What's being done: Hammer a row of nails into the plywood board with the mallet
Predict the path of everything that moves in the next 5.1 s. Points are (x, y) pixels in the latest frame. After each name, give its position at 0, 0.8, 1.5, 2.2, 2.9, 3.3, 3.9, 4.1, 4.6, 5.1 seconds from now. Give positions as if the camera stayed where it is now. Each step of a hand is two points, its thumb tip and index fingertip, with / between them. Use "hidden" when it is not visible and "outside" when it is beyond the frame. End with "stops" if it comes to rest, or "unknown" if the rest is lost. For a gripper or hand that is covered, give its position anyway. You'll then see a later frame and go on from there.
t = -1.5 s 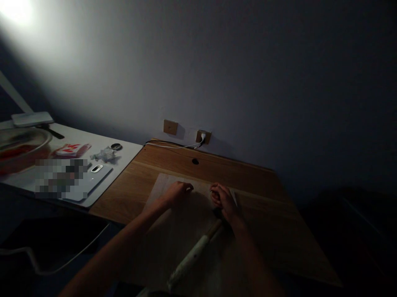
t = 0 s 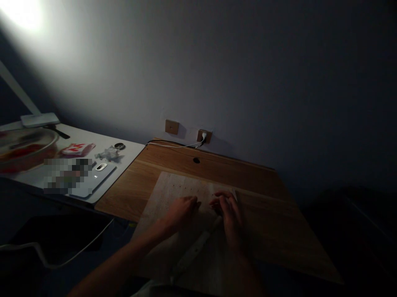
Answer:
black-headed mallet with pale handle: (205, 236) (205, 236) (205, 236) (205, 236) (205, 236) (205, 236) (205, 236) (205, 236) (205, 236) (213, 247)
plywood board: (192, 223) (192, 223) (192, 223) (192, 223) (192, 225) (166, 208) (157, 203) (165, 208) (195, 232) (197, 237)
left hand: (203, 206)/(194, 210) (197, 210)/(201, 210) (198, 212)/(204, 209) (171, 233)/(178, 213) (157, 230)/(161, 219) (133, 210)/(135, 203) (127, 203)/(124, 195) (135, 209)/(134, 199) (154, 229)/(160, 219) (192, 219)/(199, 216)
right hand: (222, 196)/(216, 195) (231, 213)/(226, 213) (229, 215)/(225, 213) (235, 226)/(231, 221) (233, 250)/(228, 239) (205, 231)/(199, 224) (190, 233)/(189, 221) (203, 230)/(200, 223) (244, 260)/(243, 249) (211, 246)/(210, 235)

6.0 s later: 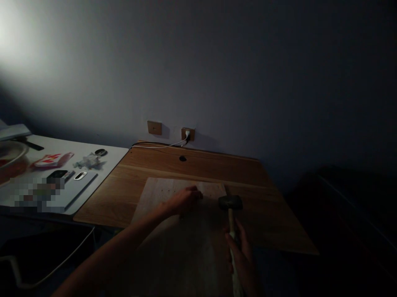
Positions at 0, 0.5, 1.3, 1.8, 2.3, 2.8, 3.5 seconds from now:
black-headed mallet with pale handle: (233, 233) (234, 237) (231, 236) (228, 236) (227, 235) (225, 230) (223, 223)
right hand: (226, 230)/(233, 220) (226, 232)/(231, 227) (223, 232)/(233, 221) (221, 232)/(225, 220) (221, 232)/(224, 222) unknown

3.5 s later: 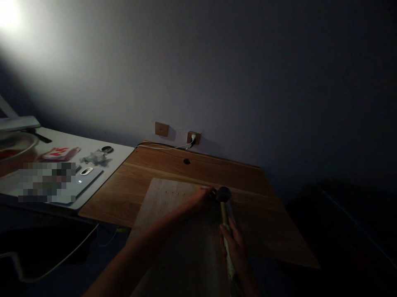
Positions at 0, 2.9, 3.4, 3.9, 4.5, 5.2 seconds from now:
left hand: (211, 201)/(217, 196) (203, 197)/(207, 197) (202, 198)/(208, 195) (202, 199)/(208, 192) (202, 199)/(208, 189) (204, 212)/(207, 211)

